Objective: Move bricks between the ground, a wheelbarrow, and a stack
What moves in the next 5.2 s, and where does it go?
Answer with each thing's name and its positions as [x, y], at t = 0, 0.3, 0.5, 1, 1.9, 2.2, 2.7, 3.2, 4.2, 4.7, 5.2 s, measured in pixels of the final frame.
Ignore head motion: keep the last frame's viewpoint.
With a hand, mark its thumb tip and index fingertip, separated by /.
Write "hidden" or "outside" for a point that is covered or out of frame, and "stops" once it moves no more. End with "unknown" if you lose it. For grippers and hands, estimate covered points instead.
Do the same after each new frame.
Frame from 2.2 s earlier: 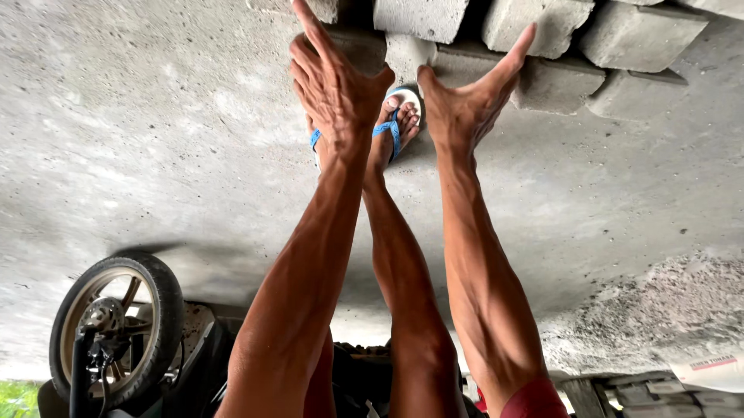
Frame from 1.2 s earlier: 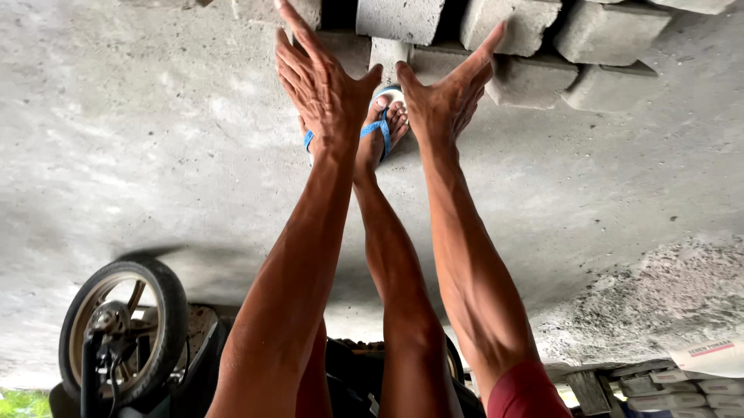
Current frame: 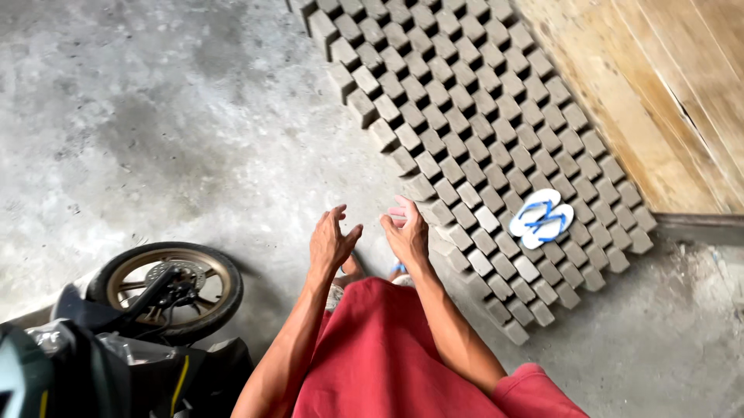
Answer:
left hand: [362, 228]/[345, 207] [315, 163]/[301, 144] [299, 118]/[286, 97] outside outside outside outside outside outside outside outside
right hand: [384, 217]/[397, 198] [338, 153]/[351, 139] [330, 103]/[344, 94] outside outside outside outside outside outside outside outside

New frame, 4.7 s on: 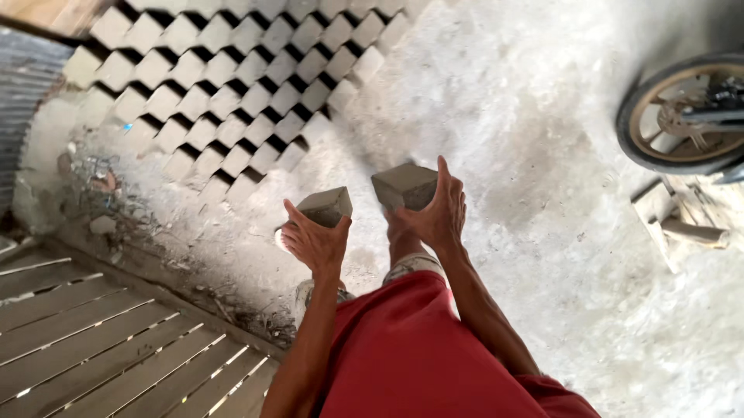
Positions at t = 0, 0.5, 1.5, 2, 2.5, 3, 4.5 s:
gray brick: [325, 208] [479, 93] outside outside outside outside outside
gray brick: [405, 188] [563, 76] outside outside outside outside outside
left hand: [344, 221]/[283, 202] [500, 108]/[446, 68] outside outside outside outside outside
right hand: [398, 211]/[440, 157] [554, 96]/[615, 39] outside outside outside outside outside

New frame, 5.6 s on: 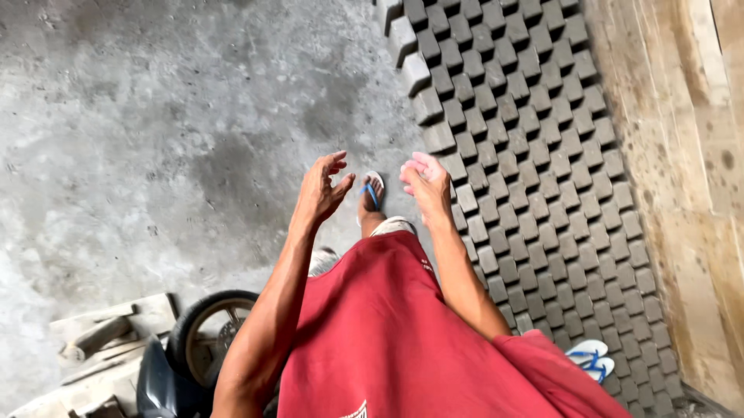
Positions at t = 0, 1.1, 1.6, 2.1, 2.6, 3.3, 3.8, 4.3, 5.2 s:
gray brick: hidden outside outside outside outside outside [415, 134] [470, 248] [452, 266]
gray brick: hidden outside outside outside outside [361, 15] [395, 191] [467, 315] [472, 298]
left hand: [353, 179]/[345, 156] outside outside outside outside outside [393, 143]/[447, 111] [451, 265]/[487, 219] [445, 278]/[454, 248]
right hand: [403, 172]/[415, 158] outside outside outside/[411, 0] outside outside/[378, 50] [384, 179]/[411, 232] [455, 310]/[490, 350] [464, 288]/[490, 307]

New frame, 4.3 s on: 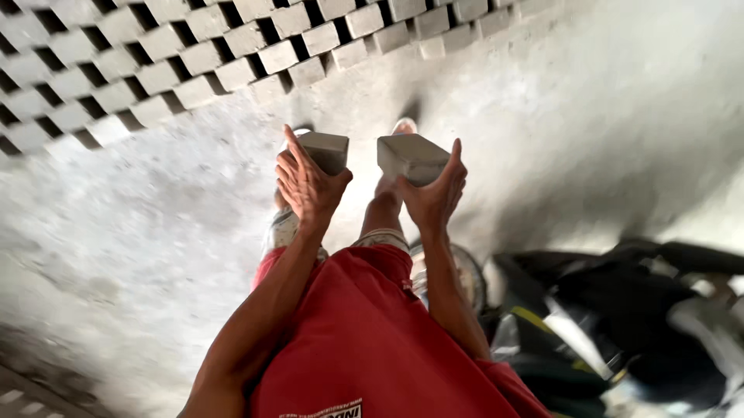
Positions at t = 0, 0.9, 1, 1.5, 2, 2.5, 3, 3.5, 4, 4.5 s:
gray brick: [324, 152] [377, 77] stops
gray brick: [412, 158] [419, 52] [417, 52] [415, 57] stops
left hand: [347, 177]/[283, 129] [392, 86]/[352, 77] [393, 82]/[354, 76] [396, 74]/[356, 70] [416, 106]/[375, 95] [394, 192]/[370, 181] [294, 304]/[268, 297] [124, 352]/[101, 350] outside [28, 200]/outside
right hand: [401, 181]/[457, 140] [404, 64]/[432, 28] [401, 62]/[431, 28] [396, 62]/[430, 30] [430, 97]/[444, 63] [434, 145]/[426, 126] [307, 264]/[297, 246] [131, 278]/[128, 257] outside [43, 184]/[57, 151]

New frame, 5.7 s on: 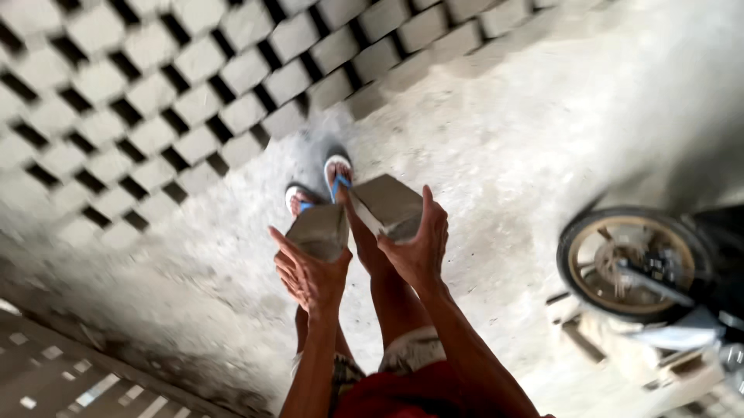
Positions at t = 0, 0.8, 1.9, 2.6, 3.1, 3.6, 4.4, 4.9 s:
gray brick: [317, 230] [688, 200] outside outside outside outside outside outside
gray brick: [387, 206] [731, 236] outside outside outside outside outside outside
left hand: [346, 252]/[270, 229] outside outside outside outside outside outside outside
right hand: [381, 238]/[426, 186] outside outside outside outside outside outside outside

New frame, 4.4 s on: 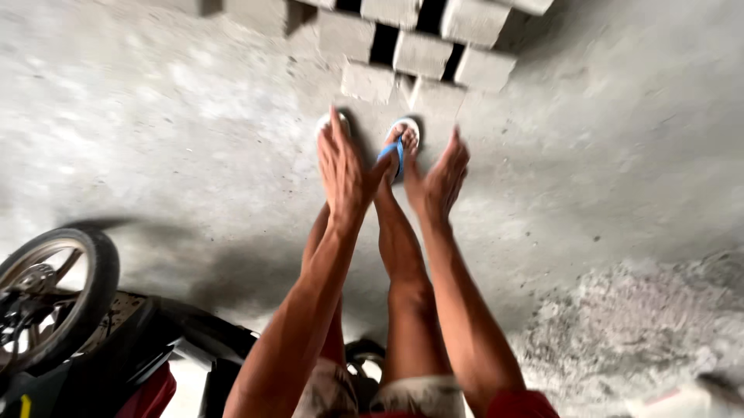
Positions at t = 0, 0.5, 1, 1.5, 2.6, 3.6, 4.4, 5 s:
left hand: [397, 149]/[330, 106] [119, 414]/[81, 378] outside outside unknown
right hand: [408, 153]/[456, 127] [171, 381]/[174, 321] outside unknown

